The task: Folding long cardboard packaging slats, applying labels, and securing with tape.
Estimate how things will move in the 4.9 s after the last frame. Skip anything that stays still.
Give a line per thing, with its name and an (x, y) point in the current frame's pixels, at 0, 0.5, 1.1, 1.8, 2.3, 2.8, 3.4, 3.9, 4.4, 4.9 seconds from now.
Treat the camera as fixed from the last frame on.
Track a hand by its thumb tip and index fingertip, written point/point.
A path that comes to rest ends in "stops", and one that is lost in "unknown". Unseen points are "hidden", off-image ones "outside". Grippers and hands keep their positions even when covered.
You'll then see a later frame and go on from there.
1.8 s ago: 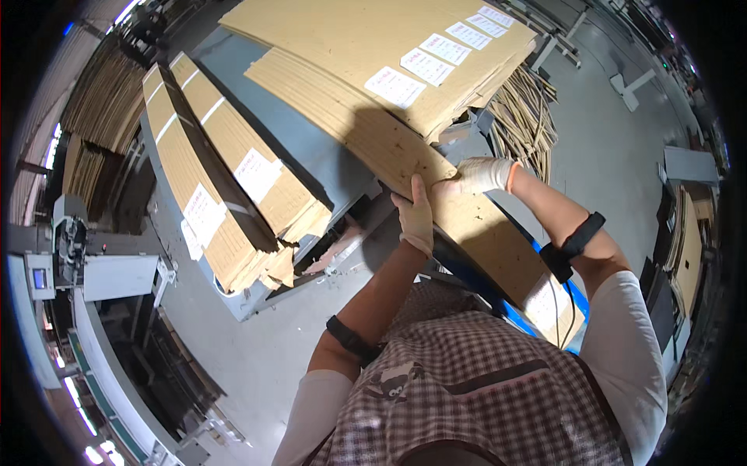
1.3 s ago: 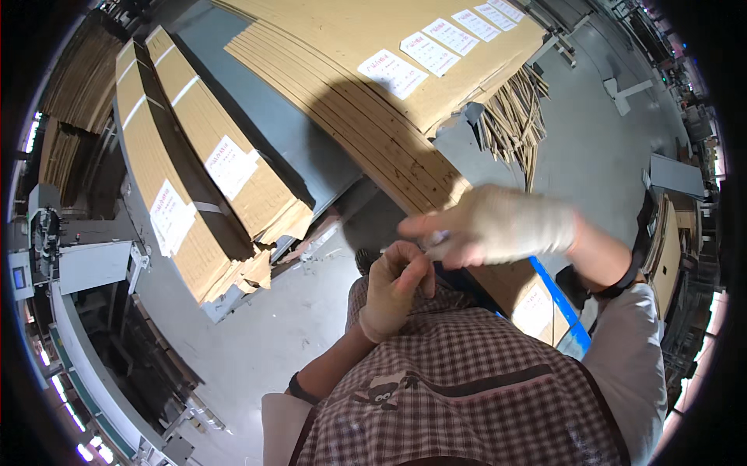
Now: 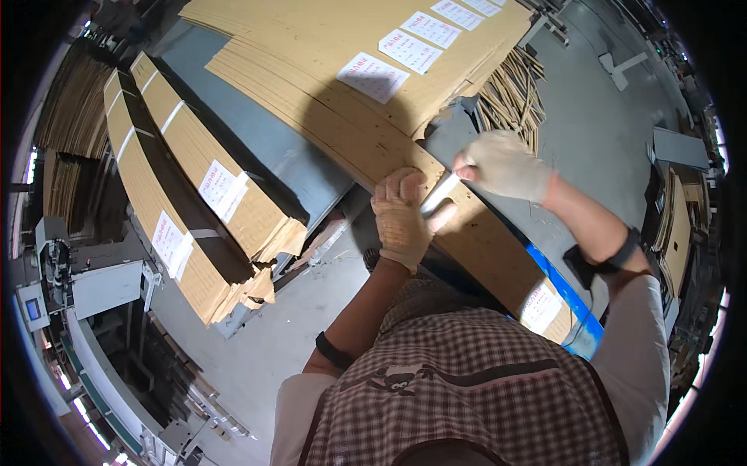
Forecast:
white tape roll: (465, 161) (478, 146) (513, 192) (434, 202) (437, 201) (439, 200) (454, 149) (487, 165) (449, 224) (432, 228)
labelled bundle of long tan slats: (397, 161) (430, 204) (461, 242) (452, 237) (452, 237) (452, 237) (473, 239) (528, 310) stops
left hand: (449, 203)/(425, 180) (402, 217)/(380, 211) (412, 222)/(380, 210) (373, 255)/(381, 264) (406, 231)/(424, 208) (442, 214)/(436, 202) (439, 194)/(419, 173) (435, 226)/(385, 213) (443, 262)/(417, 238) (417, 235)/(417, 226)
right hand: (468, 169)/(462, 170) (474, 175)/(459, 170) (512, 220)/(492, 201) (428, 223)/(420, 207) (441, 173)/(437, 164) (434, 233)/(414, 179) (456, 166)/(458, 163) (481, 198)/(477, 198) (481, 256)/(439, 230) (453, 192)/(446, 191)

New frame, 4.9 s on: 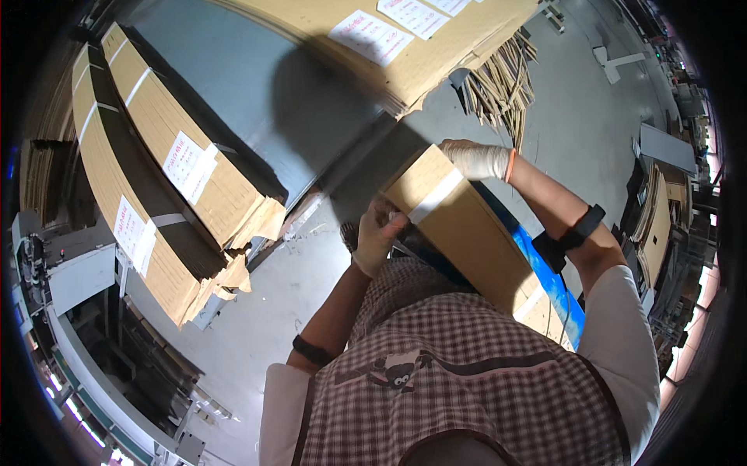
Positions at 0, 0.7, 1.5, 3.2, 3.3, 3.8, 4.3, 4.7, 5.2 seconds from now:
white tape roll: (425, 212) (401, 215) (523, 160) (343, 378) (328, 399) (374, 336) (432, 244) (472, 168) (517, 122)
labelled bundle of long tan slats: (519, 291) (519, 291) (502, 293) (333, 412) (318, 429) (128, 329) (117, 117) stops
labelled bundle of long tan slats: (292, 9) (292, 9) (292, 9) (292, 9) (292, 9) (292, 9) (292, 9) (292, 9) outside
left hand: (402, 216)/(401, 206) (415, 224)/(418, 220) (485, 259)/(502, 230) (349, 394)/(320, 355) (325, 401)/(303, 362) (221, 336)/(156, 311) (179, 136)/(150, 110) (192, 193)/(146, 141) (364, 84)/(335, 99)
right hand: (439, 169)/(431, 167) (424, 229)/(425, 172) (517, 184)/(508, 172) (364, 417)/(330, 381) (355, 439)/(310, 408) (400, 357)/(352, 291) (207, 175)/(207, 143) (436, 192)/(444, 158) (490, 136)/(493, 124)

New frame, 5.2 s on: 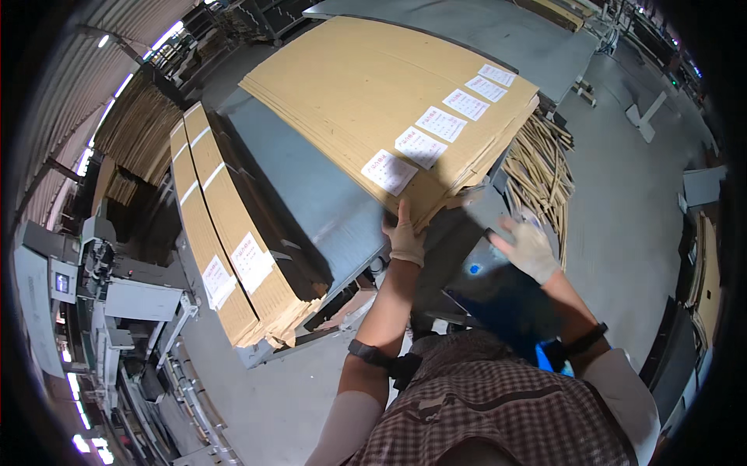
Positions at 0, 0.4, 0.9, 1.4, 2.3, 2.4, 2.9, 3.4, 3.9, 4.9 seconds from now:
white tape roll: (522, 221) (445, 142) (478, 168) (516, 204) (498, 207) (503, 175) (491, 202) (476, 233) hidden hidden
labelled bundle of long tan slats: (317, 122) (335, 128) (352, 139) (373, 155) (373, 155) (373, 155) (373, 155) (373, 155) (384, 161) (425, 208)
left hand: (404, 199)/(388, 209) (422, 219)/(407, 226) (422, 213)/(393, 215) (452, 247)/(416, 232) (433, 277)/(433, 280) (426, 278)/(426, 282) (443, 267)/(461, 248) (476, 242)/(471, 245) (477, 239)/(444, 209) (457, 232)/(431, 233)
right hand: (496, 238)/(502, 226) (431, 162)/(421, 148) (458, 224)/(448, 220) (515, 227)/(487, 184) (495, 235)/(481, 219) (498, 202)/(496, 201) (467, 228)/(476, 213) (470, 254)/(458, 200) (487, 217)/(485, 217) (472, 241)/(462, 228)

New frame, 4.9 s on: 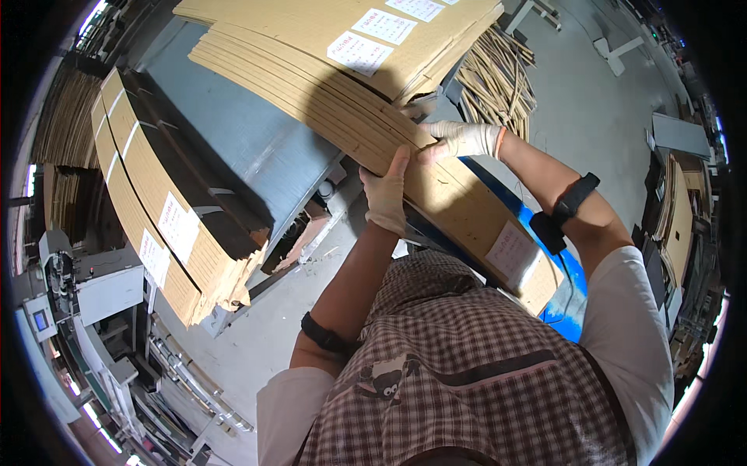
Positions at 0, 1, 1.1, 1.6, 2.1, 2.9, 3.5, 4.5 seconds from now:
white tape roll: hidden (429, 124) (429, 130) (432, 180) (435, 152) (437, 123) hidden (565, 232)
labelled bundle of long tan slats: (362, 128) (355, 122) (362, 121) (356, 123) (356, 123) (362, 121) (425, 171) (422, 170)
left hand: (403, 152)/(372, 155) (371, 135)/(371, 132) (373, 135)/(373, 130) (403, 208)/(409, 214) (393, 189)/(409, 173) (443, 164)/(410, 124) (402, 153)/(381, 156) (387, 142)/(370, 146)
right hand: (423, 161)/(408, 146) (400, 132)/(404, 145) (400, 133)/(405, 143) (449, 176)/(415, 161) (417, 154)/(416, 137) (440, 131)/(439, 131) (431, 152)/(426, 144) (566, 250)/(567, 209)

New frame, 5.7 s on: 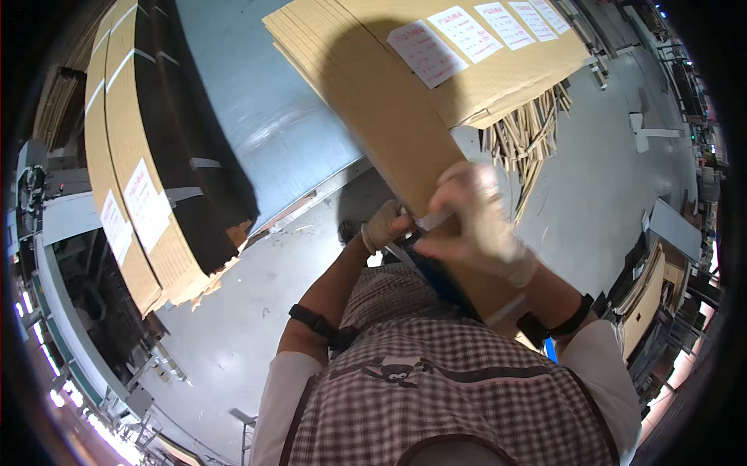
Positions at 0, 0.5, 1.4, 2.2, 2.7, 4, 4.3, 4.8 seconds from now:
white tape roll: hidden (474, 200) (499, 182) (484, 160) (388, 224) (572, 239) (468, 402) hidden
labelled bundle of long tan slats: (426, 181) (455, 213) (495, 295) (503, 304) (494, 309) (510, 331) (504, 303) (450, 431)
left hand: (406, 217)/(416, 211) (478, 217)/(470, 183) (441, 202)/(398, 179) (403, 221)/(404, 223) (394, 226)/(397, 232) (491, 330)/(521, 297) (502, 385)/(532, 357) (388, 420)/(435, 390)
right hand: (445, 212)/(456, 191) (484, 210)/(469, 169) (497, 207)/(486, 203) (484, 171)/(474, 172) (425, 233)/(450, 195) (574, 238)/(560, 217) (508, 430)/(498, 387) outside/(523, 426)

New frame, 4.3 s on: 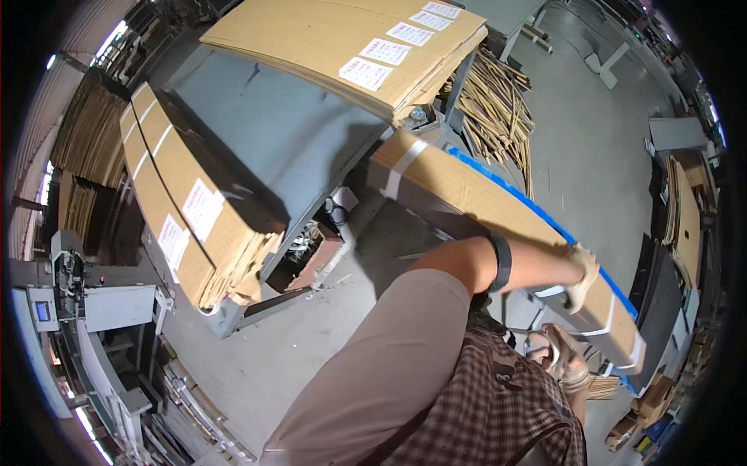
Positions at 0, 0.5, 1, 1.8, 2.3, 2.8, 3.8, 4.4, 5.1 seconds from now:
white tape roll: (539, 347) hidden hidden hidden (431, 222) (321, 156) (399, 50) (450, 76) (484, 93)
labelled bundle of long tan slats: (525, 239) (515, 347) (405, 350) (239, 364) (253, 164) (197, 126) (233, 100) stops
labelled bundle of long tan slats: (292, 41) (292, 41) (292, 41) (292, 41) (292, 41) (292, 41) (291, 51) (310, 72) (359, 54)
left hand: (565, 314)/(581, 276) (450, 373)/(470, 295) (407, 370)/(377, 307) (324, 346)/(284, 357) (325, 206)/(305, 195) (359, 252)/(372, 249) (375, 104)/(370, 119) (384, 116)/(357, 132) (449, 134)/(409, 120)
right hand: (594, 352)/(563, 321) (577, 395)/(599, 322) (454, 366)/(449, 301) (469, 290)/(422, 252) (425, 246)/(404, 210) (304, 180)/(308, 162) (389, 59)/(379, 55) (438, 93)/(430, 88) (483, 113)/(451, 94)

